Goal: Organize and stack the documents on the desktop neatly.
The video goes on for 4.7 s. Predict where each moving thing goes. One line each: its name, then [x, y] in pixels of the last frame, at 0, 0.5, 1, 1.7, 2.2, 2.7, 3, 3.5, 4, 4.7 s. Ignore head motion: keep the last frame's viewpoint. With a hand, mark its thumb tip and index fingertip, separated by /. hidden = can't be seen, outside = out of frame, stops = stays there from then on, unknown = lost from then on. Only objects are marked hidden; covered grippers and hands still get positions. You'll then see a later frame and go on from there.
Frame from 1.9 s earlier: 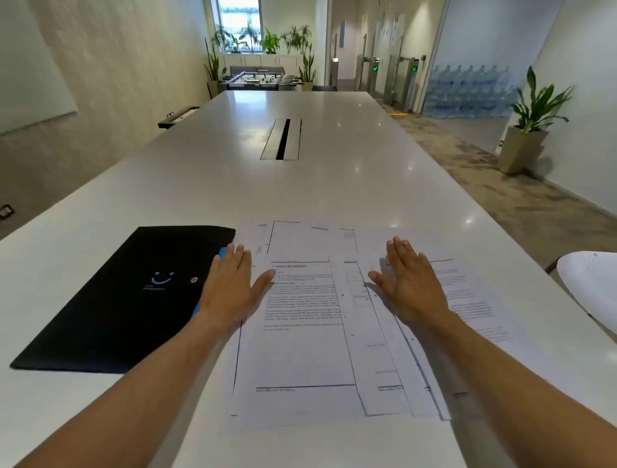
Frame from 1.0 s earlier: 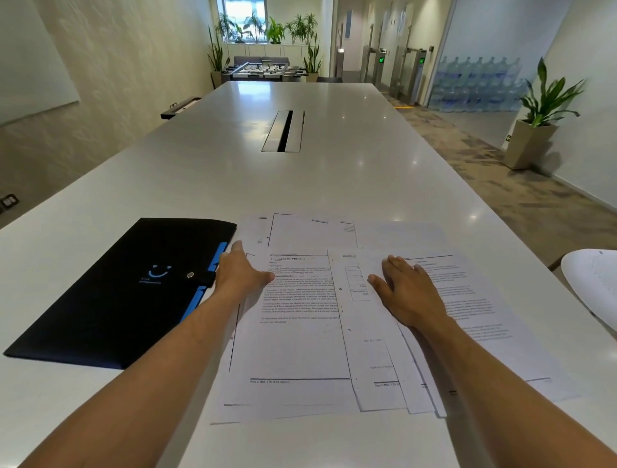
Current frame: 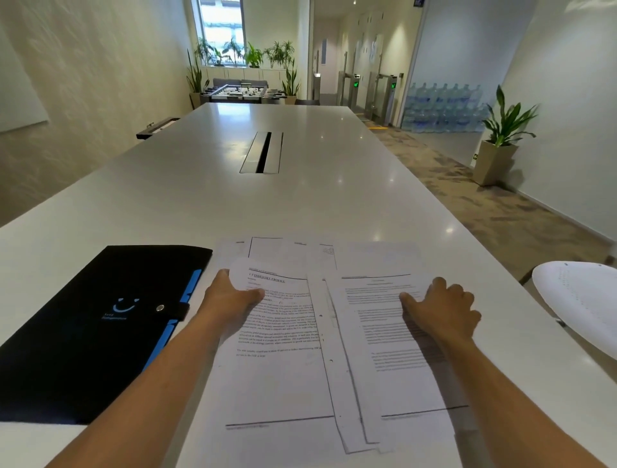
stack of white printed documents: [326, 343] [320, 343] [320, 349] [318, 344] [301, 338] [249, 275] [279, 268] [352, 298] [366, 338] [367, 344]
left hand: [263, 296]/[249, 281] [266, 292]/[251, 279] [256, 298]/[255, 283] [266, 281]/[253, 282] [243, 282]/[249, 261] [231, 208]/[237, 187] [254, 195]/[259, 176] [299, 248]/[294, 242] [322, 293]/[290, 280] [336, 299]/[335, 287]
right hand: [403, 292]/[436, 288] [378, 294]/[406, 285] [380, 295]/[414, 282] [366, 299]/[404, 281] [362, 292]/[396, 279] [326, 237]/[336, 228] [315, 231]/[310, 227] [374, 268]/[377, 248] [391, 309]/[406, 284] [386, 311]/[400, 282]

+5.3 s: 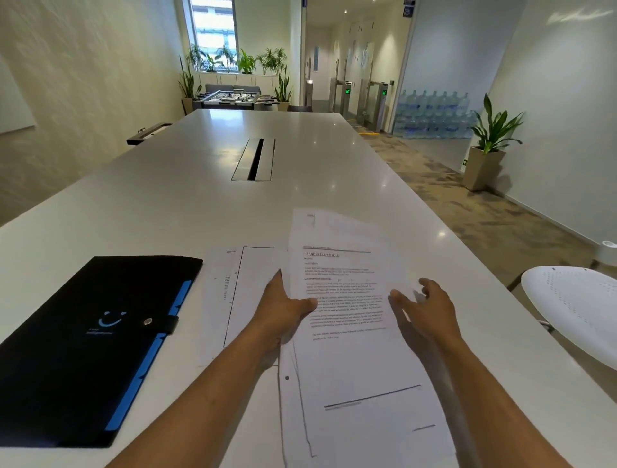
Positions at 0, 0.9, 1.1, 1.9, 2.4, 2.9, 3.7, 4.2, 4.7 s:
stack of white printed documents: [352, 333] [310, 196] [302, 232] [303, 235] [302, 232] [305, 237] [322, 303] [306, 302] [296, 304]
left hand: [320, 307]/[316, 274] [258, 196]/[242, 161] [260, 215]/[244, 190] [269, 218]/[249, 203] [267, 222]/[256, 204] [265, 228]/[251, 213] [243, 280]/[216, 267] [243, 283]/[213, 267] [266, 288]/[261, 276]
right hand: [392, 291]/[418, 280] [357, 210]/[375, 177] [350, 221]/[357, 200] [340, 237]/[354, 214] [333, 241]/[342, 217] [334, 243]/[348, 222] [362, 291]/[370, 280] [341, 287]/[350, 274] [329, 289]/[339, 273]

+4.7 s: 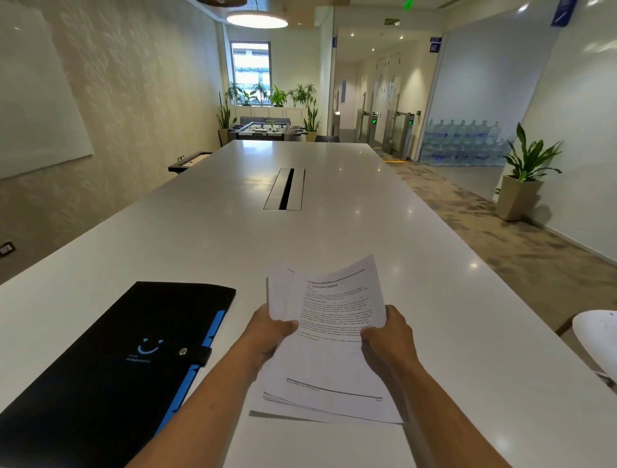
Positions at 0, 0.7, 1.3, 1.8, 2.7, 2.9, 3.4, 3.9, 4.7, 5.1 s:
stack of white printed documents: [328, 343] [326, 301] [326, 274] [326, 265] [332, 247] [337, 260] [346, 292] [339, 296] [342, 282] [328, 263]
left hand: [298, 324]/[293, 310] [289, 291]/[286, 262] [301, 252]/[290, 231] [293, 242]/[286, 234] [311, 274]/[304, 266] [325, 287]/[317, 275] [284, 265]/[269, 247] [284, 301]/[274, 282] [266, 276]/[263, 273] [294, 272]/[280, 254]
right hand: [363, 329]/[372, 312] [367, 304]/[370, 277] [360, 282]/[376, 250] [364, 277]/[372, 253] [365, 302]/[382, 286] [373, 304]/[385, 287] [404, 300]/[409, 285] [391, 309]/[402, 286] [393, 300]/[400, 289] [366, 305]/[377, 285]

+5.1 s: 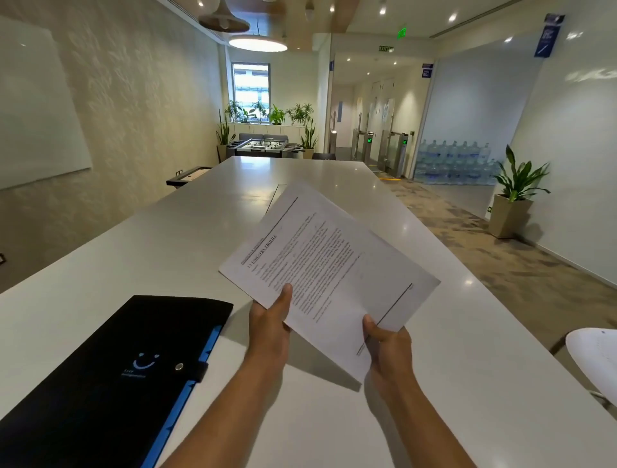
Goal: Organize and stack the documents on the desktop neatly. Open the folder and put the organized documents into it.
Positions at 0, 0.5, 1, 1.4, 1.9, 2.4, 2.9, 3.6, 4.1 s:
stack of white printed documents: [326, 278] [316, 259] [335, 288] [328, 305] [318, 355] [318, 363] stops
black folder with blue smiley: [121, 379] [121, 379] [121, 379] [121, 379] [121, 379] [121, 379] [121, 379] [119, 387] [137, 377]
left hand: [292, 287]/[279, 269] [283, 255]/[269, 240] [298, 285]/[289, 268] [291, 293]/[280, 281] [277, 337]/[268, 312] [275, 350]/[277, 334] [224, 332]/[225, 318] [168, 356]/[169, 335] [183, 358]/[180, 331]
right hand: [362, 321]/[373, 300] [384, 299]/[402, 285] [363, 310]/[373, 286] [365, 310]/[374, 293] [353, 352]/[355, 329] [356, 361]/[359, 350] [280, 343]/[282, 327] [188, 370]/[200, 370] [194, 353]/[206, 355]

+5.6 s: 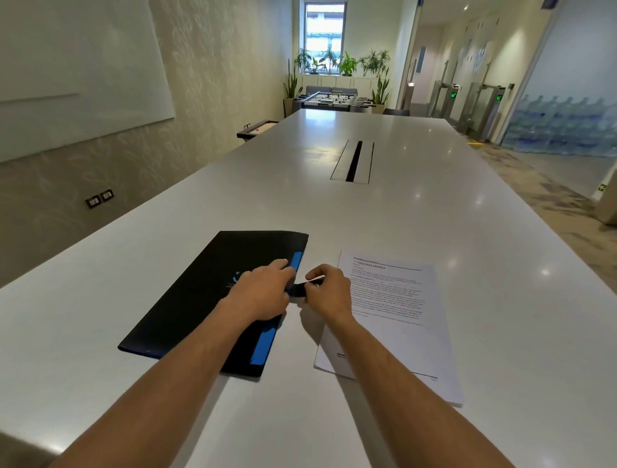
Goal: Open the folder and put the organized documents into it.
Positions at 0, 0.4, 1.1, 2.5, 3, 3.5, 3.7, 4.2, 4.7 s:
black folder with blue smiley: [227, 296] [231, 293] [254, 289] stops
left hand: [288, 293]/[291, 283] [263, 261]/[267, 243] [259, 268]/[264, 224] [330, 313]/[300, 294] stops
right hand: [310, 284]/[310, 275] [312, 282]/[312, 270] [323, 275]/[322, 266] [423, 300]/[446, 317] [415, 307]/[440, 297] [410, 293]/[440, 287] [406, 309]/[438, 293] [412, 301]/[435, 292] [428, 313]/[430, 297]

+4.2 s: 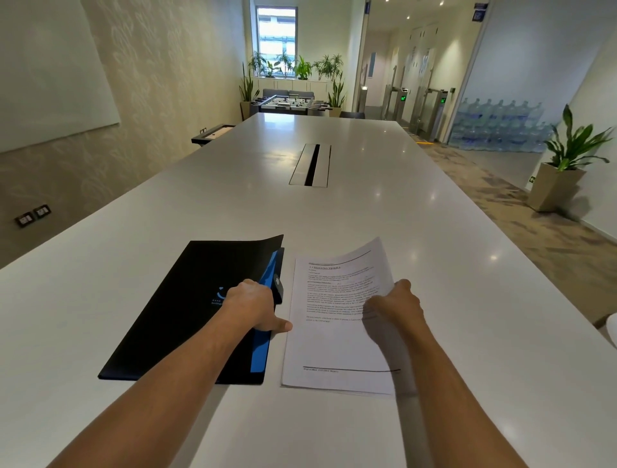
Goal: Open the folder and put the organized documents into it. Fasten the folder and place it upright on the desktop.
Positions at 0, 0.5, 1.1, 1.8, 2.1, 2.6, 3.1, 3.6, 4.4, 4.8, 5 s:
stack of white printed documents: [342, 317] [348, 321] [333, 284] [324, 358] [329, 375] hidden hidden hidden hidden hidden hidden
black folder with blue smiley: [207, 306] [208, 306] [218, 306] [279, 324] [284, 324] [284, 322] [284, 322] [282, 321] [294, 320] [301, 291] [300, 254]
left hand: [291, 323]/[259, 308] [293, 326]/[257, 305] [256, 285]/[259, 286] [322, 289]/[320, 283] [330, 293]/[335, 285] [353, 317]/[332, 313] [329, 311]/[333, 300] [333, 313]/[334, 304] [260, 288]/[235, 275] [255, 263]/[245, 254] [261, 247]/[250, 232]
right hand: [371, 304]/[393, 292] [387, 315]/[388, 298] [372, 274]/[381, 256] [306, 301]/[314, 284] [311, 314]/[312, 308] [358, 301]/[366, 284] [334, 312]/[330, 304] [333, 315]/[329, 303] [339, 311]/[354, 314] [339, 294]/[354, 275] [333, 258]/[350, 242]

